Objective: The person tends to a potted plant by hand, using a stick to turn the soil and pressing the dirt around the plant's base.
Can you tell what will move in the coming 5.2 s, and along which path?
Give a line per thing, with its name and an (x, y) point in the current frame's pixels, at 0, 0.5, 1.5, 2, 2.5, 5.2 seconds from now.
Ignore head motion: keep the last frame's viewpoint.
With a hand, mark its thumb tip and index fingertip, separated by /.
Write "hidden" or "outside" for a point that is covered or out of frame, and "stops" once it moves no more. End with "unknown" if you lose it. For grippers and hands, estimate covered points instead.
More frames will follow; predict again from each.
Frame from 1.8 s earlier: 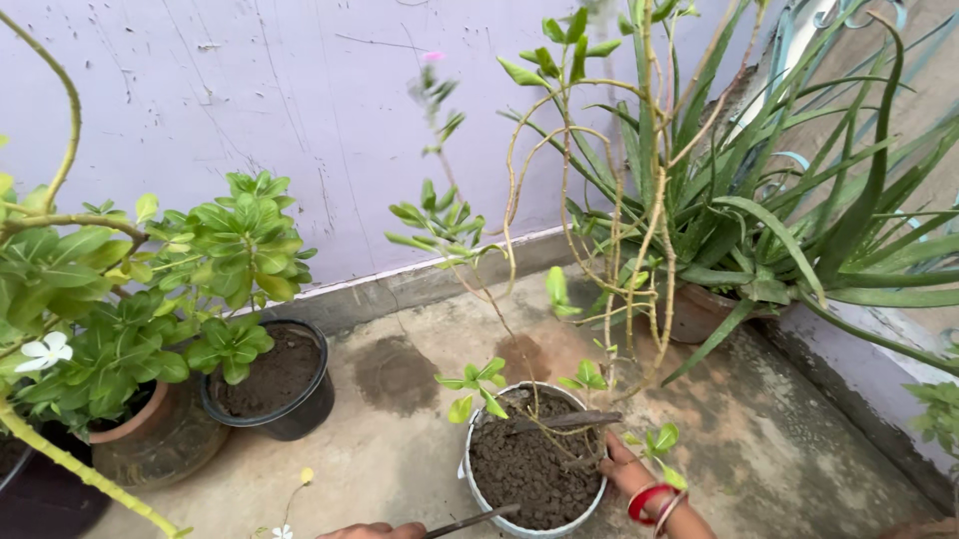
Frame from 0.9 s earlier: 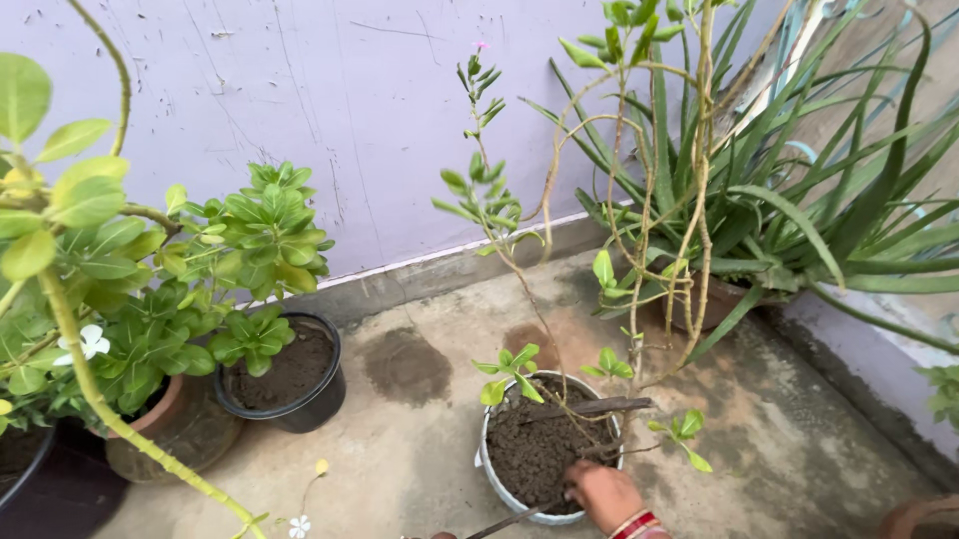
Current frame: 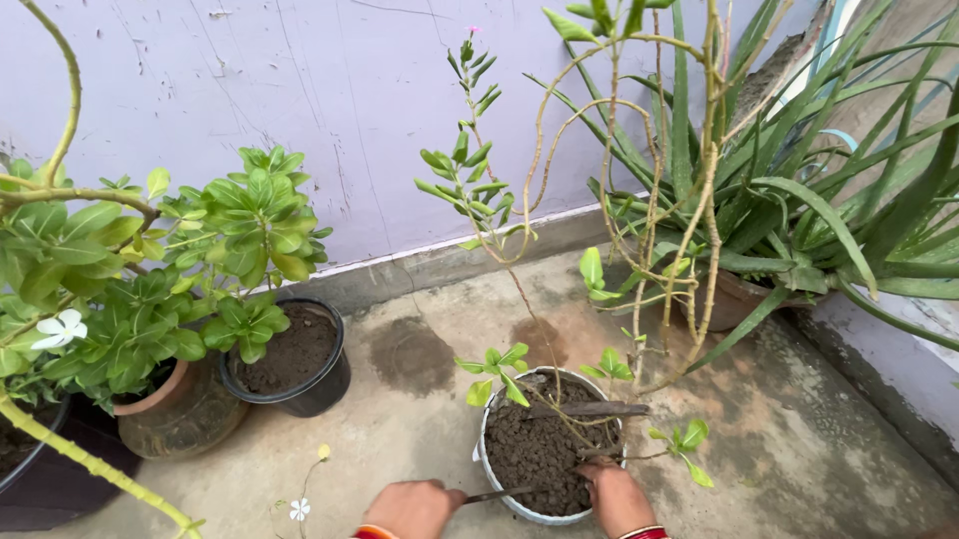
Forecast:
left hand: (438, 514)/(459, 501) (447, 508)/(465, 498) (432, 509)/(448, 503) (425, 520)/(438, 504) (428, 527)/(444, 504) (448, 523)/(457, 519)
right hand: (597, 489)/(579, 466) (588, 498)/(575, 471) (591, 481)/(582, 468) (578, 484)/(573, 467) (580, 484)/(582, 470) (570, 461)/(562, 458)

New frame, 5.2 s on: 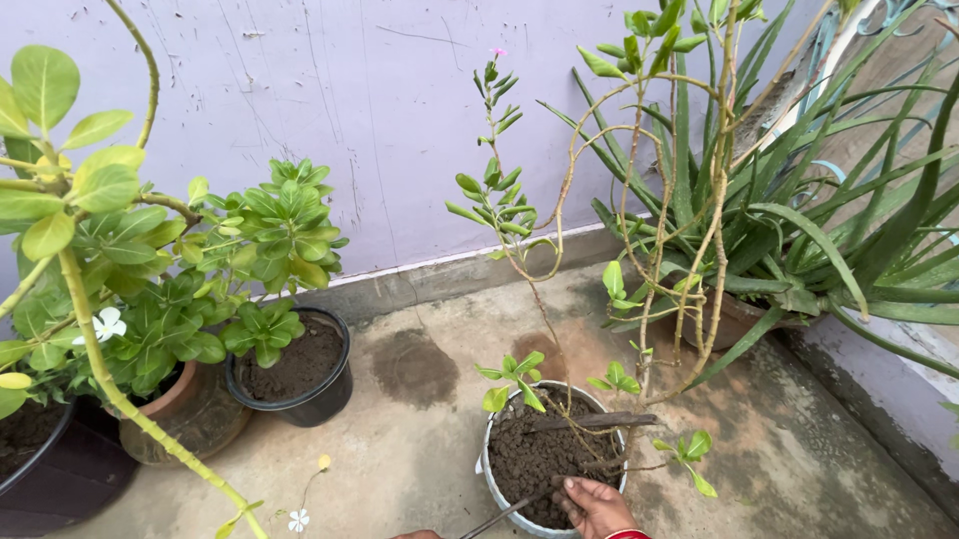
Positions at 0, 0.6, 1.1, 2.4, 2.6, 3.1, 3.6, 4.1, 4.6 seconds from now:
thin dark digging stick: (501, 515) (471, 512) (474, 511) (475, 515) (467, 516) (485, 509) (474, 510) (478, 514) (485, 520)
left hand: (443, 537)/(452, 534) (432, 538)/(441, 534) outside/(441, 533) outside outside/(439, 531) (433, 534)/(448, 514) outside/(437, 527) (423, 537)/(439, 535) (443, 529)/(452, 523)
right hand: (567, 477)/(558, 474) (557, 474)/(555, 473) (548, 478)/(549, 470) (556, 494)/(563, 497) (572, 502)/(563, 477) (555, 508)/(545, 481) (556, 492)/(556, 479) (555, 487)/(563, 476) (575, 522)/(554, 483)

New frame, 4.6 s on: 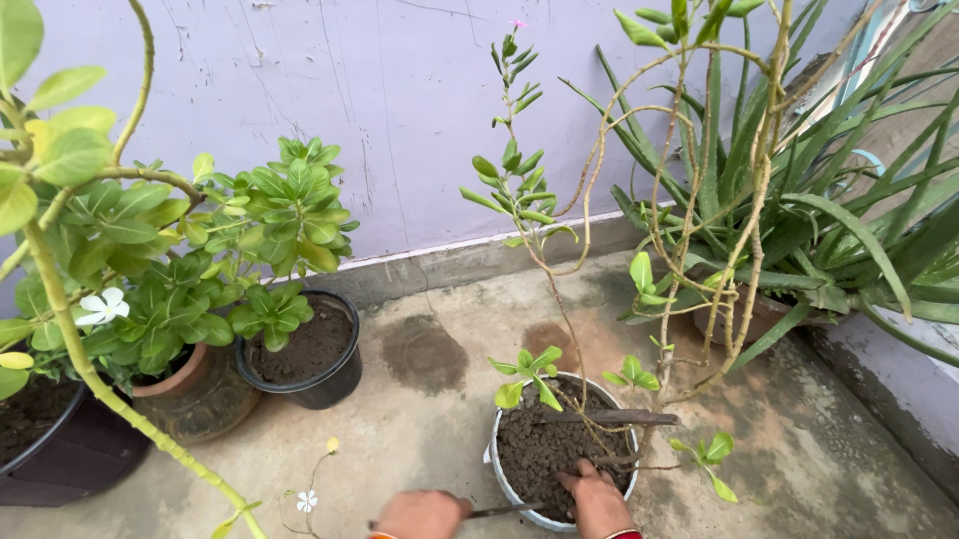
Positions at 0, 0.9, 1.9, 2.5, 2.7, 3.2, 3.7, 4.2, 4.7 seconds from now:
thin dark digging stick: (491, 512) (471, 491) (477, 497) (480, 503) stops
left hand: (448, 520)/(457, 514) (432, 493)/(444, 494) (431, 521)/(443, 508) (437, 526)/(443, 513) (434, 526)/(441, 513) (431, 528)/(439, 515) stops
right hand: (582, 517)/(562, 477) (572, 483)/(577, 479) (579, 500)/(569, 479) (566, 493)/(578, 486) (590, 495)/(565, 473) (574, 491)/(571, 482) (570, 520)/(566, 505) (567, 508)/(568, 490) (574, 493)/(561, 476)

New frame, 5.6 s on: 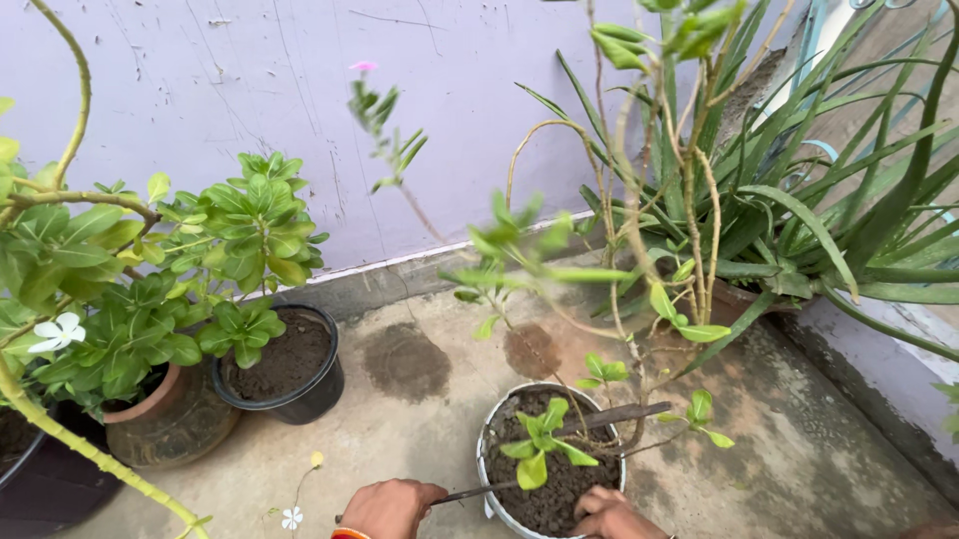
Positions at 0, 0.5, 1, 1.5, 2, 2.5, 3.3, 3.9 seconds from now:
thin dark digging stick: (462, 494) (485, 501) (463, 498) (470, 485) (463, 492) (476, 508) stops
left hand: (418, 509)/(442, 494) (448, 513)/(462, 504) (419, 517)/(435, 503) (434, 500)/(446, 492) (429, 512)/(438, 499) (428, 532)/(440, 520) stops
right hand: outside/(581, 536) (573, 516)/(546, 477) (563, 493)/(561, 473) (554, 504)/(553, 476) (559, 502)/(558, 480) (563, 482)/(564, 471) stops

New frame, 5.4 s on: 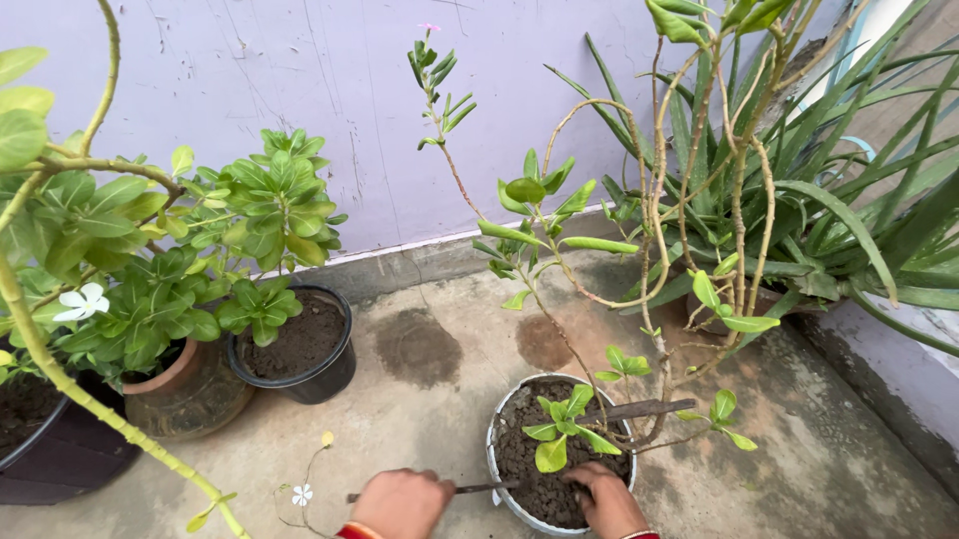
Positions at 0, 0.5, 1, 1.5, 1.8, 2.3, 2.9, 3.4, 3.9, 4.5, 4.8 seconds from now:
thin dark digging stick: (465, 490) (496, 503) (467, 496) (485, 508) (497, 515) (473, 503) (475, 505) (465, 491) (484, 497) (488, 463) (471, 470)
left hand: (429, 506)/(441, 499) (451, 521)/(461, 511) (427, 507)/(446, 502) (449, 510)/(466, 507) (441, 533)/(455, 525) (418, 520)/(435, 507) (419, 524)/(436, 511) (419, 503)/(439, 497) (441, 511)/(451, 501) (460, 464)/(461, 469) (448, 476)/(450, 477)
right hand: (586, 499)/(569, 478) (573, 513)/(564, 482) (582, 486)/(573, 471) (573, 535)/(549, 494) (565, 520)/(551, 482) (562, 499)/(569, 474) (563, 494)/(579, 487) (571, 474)/(579, 472) (574, 503)/(562, 475) (572, 489)/(566, 447) (565, 497)/(555, 466)

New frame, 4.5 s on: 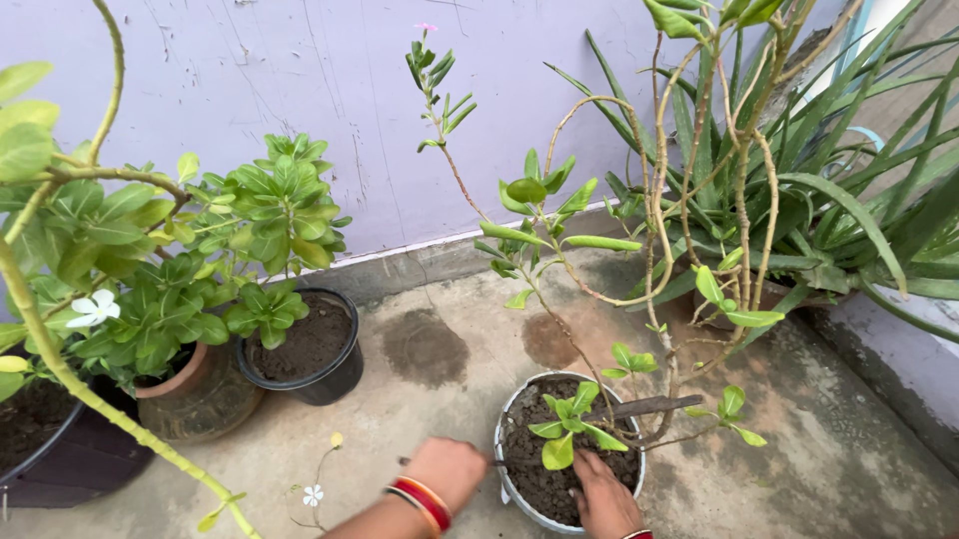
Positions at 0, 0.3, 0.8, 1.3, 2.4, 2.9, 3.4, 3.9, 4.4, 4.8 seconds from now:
thin dark digging stick: (494, 463) (477, 470) (468, 471) (455, 462) (447, 477) (475, 489) (478, 471) (446, 472) (488, 486) (480, 464)
left hand: (466, 464)/(468, 468) (455, 476)/(456, 477) (433, 473)/(453, 468) (471, 467)/(471, 475) (485, 485)/(480, 490) (464, 494)/(467, 492) (467, 477)/(469, 477) (485, 481)/(480, 488) (471, 484)/(476, 489) (457, 461)/(461, 467)
right hand: (580, 490)/(573, 447) (573, 498)/(562, 467) (569, 485)/(571, 472) (561, 523)/(554, 474) (562, 521)/(555, 464) (566, 493)/(569, 468) (570, 485)/(573, 469) (580, 508)/(559, 469) (564, 508)/(561, 480) (573, 497)/(574, 477)

